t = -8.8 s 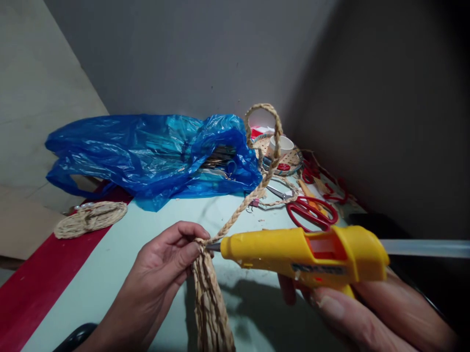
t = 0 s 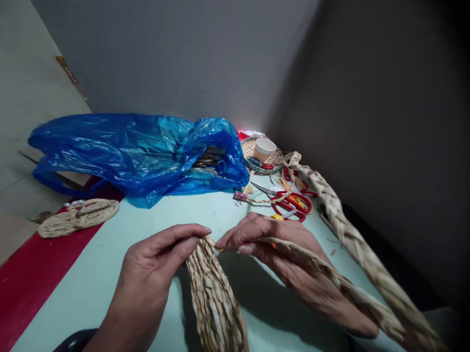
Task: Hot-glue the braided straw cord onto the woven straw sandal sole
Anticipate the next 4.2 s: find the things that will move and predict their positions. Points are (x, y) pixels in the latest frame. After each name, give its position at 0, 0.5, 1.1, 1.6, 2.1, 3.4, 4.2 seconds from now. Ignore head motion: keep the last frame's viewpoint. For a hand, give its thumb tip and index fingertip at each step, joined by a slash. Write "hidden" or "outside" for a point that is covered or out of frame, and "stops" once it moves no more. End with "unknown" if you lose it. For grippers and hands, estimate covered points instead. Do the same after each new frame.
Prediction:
woven straw sandal sole: (216, 298) (214, 303) (211, 303) (204, 296) (194, 298) (191, 294) (222, 259)
braided straw cord: (330, 274) (303, 271) (296, 260) (288, 259) (285, 296) (276, 303) (275, 226)
left hand: (200, 235)/(204, 232) (206, 239)/(205, 237) (207, 236)/(205, 233) (206, 237)/(201, 227) (210, 241)/(196, 231) (206, 241)/(193, 230) (209, 231)/(202, 221)
right hand: (240, 249)/(230, 254) (234, 255)/(224, 264) (227, 258)/(222, 262) (231, 251)/(221, 253) (226, 269)/(212, 271) (222, 279)/(213, 262) (239, 231)/(238, 228)

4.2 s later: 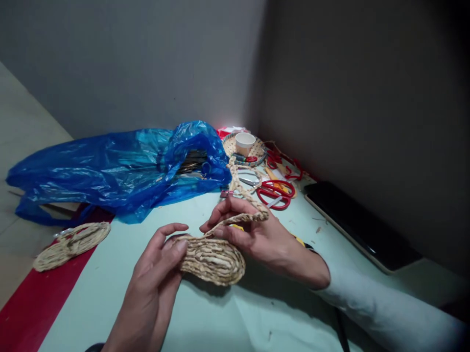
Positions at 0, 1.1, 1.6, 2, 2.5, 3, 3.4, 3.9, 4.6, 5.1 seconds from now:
woven straw sandal sole: (206, 258) hidden (215, 271) (195, 234) (197, 248) (206, 261) (217, 252) (213, 259) (189, 239) (186, 236)
braided straw cord: (246, 218) (256, 203) (245, 205) (210, 177) (205, 186) (210, 191) (212, 181) (198, 185) (167, 168) (164, 166)
right hand: (213, 229)/(213, 226) (218, 237)/(220, 214) (212, 237)/(218, 221) (215, 234)/(214, 212) (212, 240)/(211, 228) (208, 242)/(210, 235) (216, 229)/(217, 217) (213, 227)/(210, 224) (203, 292)/(219, 291) (200, 273)/(213, 275)

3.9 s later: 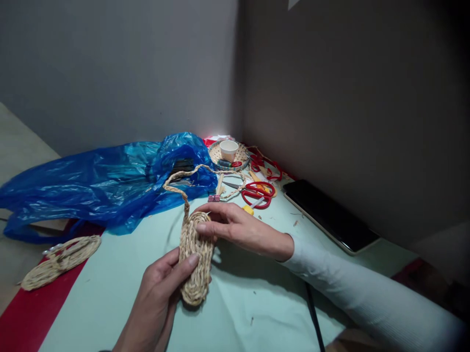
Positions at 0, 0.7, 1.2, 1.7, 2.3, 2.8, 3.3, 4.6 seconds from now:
woven straw sandal sole: (196, 257) (175, 242) (172, 240) (177, 236) (187, 221) (186, 228) (186, 223) (189, 230)
braided straw cord: (181, 193) (153, 179) (150, 178) (153, 174) (166, 165) (158, 175) (165, 168) (170, 171)
left hand: (202, 251)/(207, 242) (181, 238)/(184, 231) (182, 242)/(180, 228) (184, 235)/(184, 226) (194, 246)/(192, 232) (201, 250)/(193, 237) (194, 249)/(200, 244) unknown
right hand: (193, 228)/(192, 226) (190, 289)/(204, 287) (186, 272)/(198, 272) (196, 274)/(206, 270) (197, 256)/(204, 262) (194, 261)/(201, 264) (186, 254)/(193, 267) (197, 263)/(200, 280)

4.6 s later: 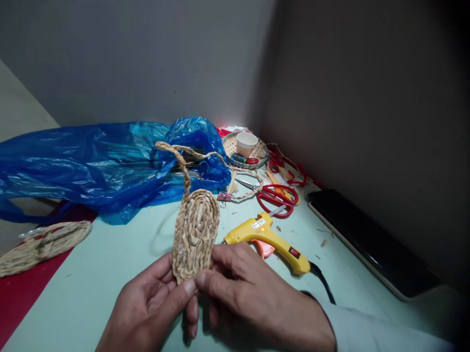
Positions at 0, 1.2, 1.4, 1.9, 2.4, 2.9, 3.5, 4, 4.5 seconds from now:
woven straw sandal sole: (195, 237) (203, 228) (202, 226) (200, 225) (198, 239) (194, 252) (191, 287) (201, 322) (199, 334)
braided straw cord: (179, 157) (209, 159) (208, 162) (211, 154) (237, 162) (251, 206) (244, 215) (241, 219) (241, 229)
right hand: (202, 284)/(205, 313) (202, 246)/(199, 321) (196, 252)/(206, 316) (199, 268)/(193, 272) (256, 186)/(260, 188) (214, 226)/(211, 229) (207, 227)/(202, 242) (212, 239)/(206, 242) (213, 246)/(209, 256)

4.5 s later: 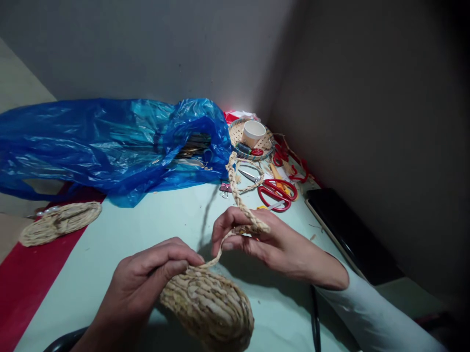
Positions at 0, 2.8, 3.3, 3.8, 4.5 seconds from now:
woven straw sandal sole: (206, 306) hidden (105, 221) (125, 230) (163, 249)
braided straw cord: (246, 229) (283, 141) (242, 47) (249, 196) (240, 216)
right hand: (220, 242)/(216, 249) (390, 18)/(357, 55) unknown

